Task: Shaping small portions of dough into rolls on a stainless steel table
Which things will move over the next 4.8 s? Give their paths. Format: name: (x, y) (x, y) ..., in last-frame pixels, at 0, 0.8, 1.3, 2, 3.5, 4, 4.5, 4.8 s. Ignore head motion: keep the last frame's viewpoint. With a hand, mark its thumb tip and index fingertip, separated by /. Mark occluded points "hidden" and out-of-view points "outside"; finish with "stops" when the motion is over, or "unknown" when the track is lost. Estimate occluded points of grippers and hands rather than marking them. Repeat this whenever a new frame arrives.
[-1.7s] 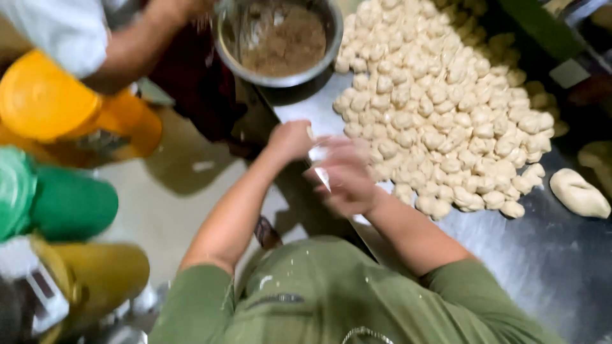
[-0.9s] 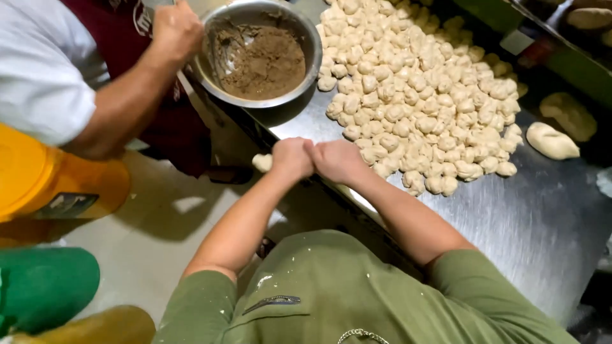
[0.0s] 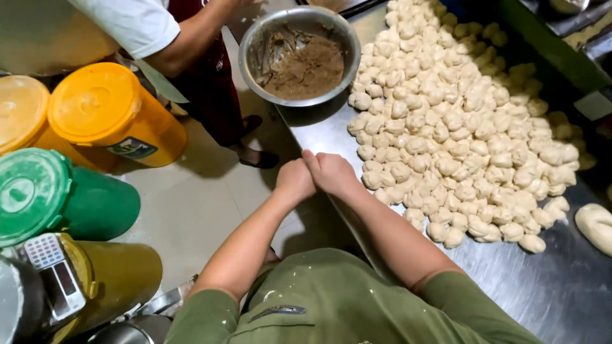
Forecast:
large piece of dough: (597, 227) (597, 227) (597, 227) hidden outside (611, 219) outside (498, 339)
short strip of dough: hidden (289, 163) hidden hidden hidden hidden (247, 280) (287, 293)
left hand: (321, 173)/(315, 175) (293, 180)/(297, 167) (290, 160)/(279, 156) (311, 184)/(305, 185) unknown
right hand: (306, 152)/(314, 167) (296, 158)/(294, 154) (276, 185)/(286, 187) (302, 161)/(302, 168) (564, 229)/outside (599, 211)/outside outside/(480, 343) (474, 300)/(509, 287)

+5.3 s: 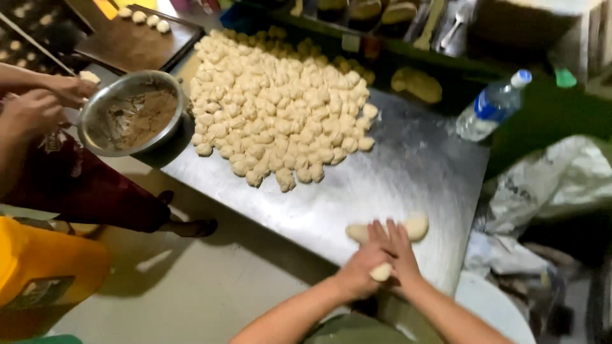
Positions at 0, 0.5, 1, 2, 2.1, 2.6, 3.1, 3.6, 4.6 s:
large piece of dough: (387, 230) (392, 195) (387, 190) (377, 223) (381, 222) (362, 238) (337, 221) (293, 219) (293, 236)
short strip of dough: (381, 272) (384, 181) hidden hidden hidden hidden hidden hidden hidden
left hand: (396, 269)/(392, 260) (391, 181)/(387, 163) (358, 176)/(345, 154) (308, 233)/(309, 230) (359, 239)/(349, 229) (422, 242)/(409, 202) (360, 206)/(358, 200) (278, 193)/(280, 198) (325, 197)/(274, 158)
right hand: (370, 246)/(371, 218) (386, 188)/(391, 167) (397, 165)/(409, 145) (442, 234)/(441, 216) (447, 227)/(445, 218) (428, 205)/(415, 202) (351, 205)/(343, 189) (271, 229)/(282, 234) (320, 168)/(312, 173)

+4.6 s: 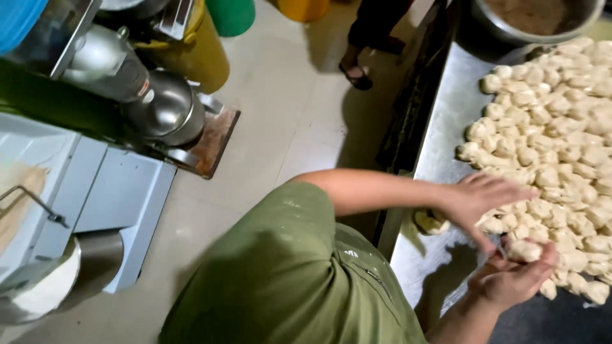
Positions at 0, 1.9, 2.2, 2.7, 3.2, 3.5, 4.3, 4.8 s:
large piece of dough: (435, 223) (408, 169) (379, 131) (341, 148) hidden hidden (332, 209) (367, 177)
small dough ball: hidden outside outside outside hidden hidden (451, 28) hidden
left hand: (493, 257)/(537, 190) (234, 179)/(233, 179) (221, 167)/(219, 170) (201, 89)/(197, 97) outside outside (439, 48)/(449, 34) (342, 201)/(365, 196)
right hand: (556, 259)/(533, 243) (488, 166)/(464, 153) (406, 108)/(380, 113) (340, 143)/(340, 146) unknown

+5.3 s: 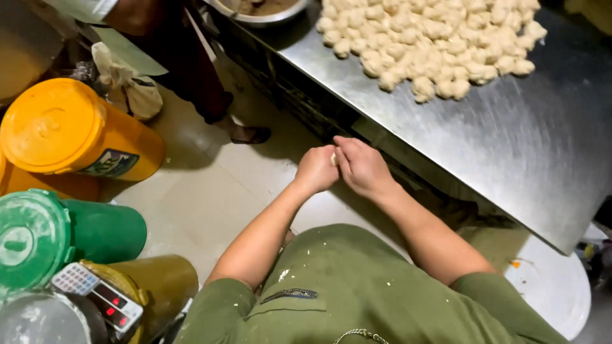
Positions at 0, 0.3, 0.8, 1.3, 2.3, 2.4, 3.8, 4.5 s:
large piece of dough: (334, 159) (318, 145) (294, 123) (292, 120) (268, 123) (315, 118) (318, 145) (349, 135)
left hand: (337, 163)/(337, 162) (298, 138)/(298, 155) (302, 134)/(292, 87) (328, 102)/(322, 113) (322, 135)/(318, 133) (321, 126)/(311, 121) (327, 147)/(335, 121) (356, 146)/(345, 125)
right hand: (334, 153)/(334, 145) (285, 134)/(303, 148) (307, 110)/(314, 107) (322, 95)/(332, 113) (306, 109)/(315, 133) (306, 124)/(316, 132) (327, 133)/(326, 123) (387, 111)/(399, 87)

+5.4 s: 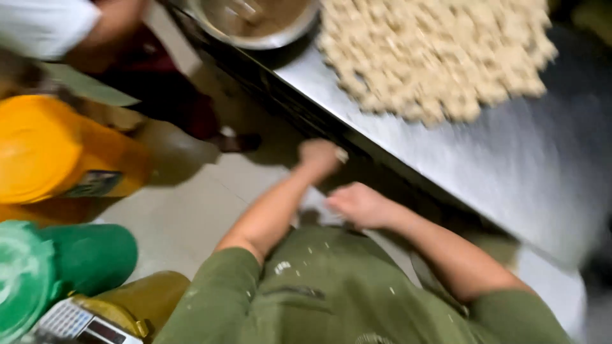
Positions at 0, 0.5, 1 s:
large piece of dough: (341, 155) (336, 183) (344, 144)
left hand: (334, 158)/(329, 160) (339, 189)/(346, 163) (346, 149)/(336, 154)
right hand: (328, 198)/(335, 210) (341, 177)/(341, 169) (369, 189)/(371, 184)

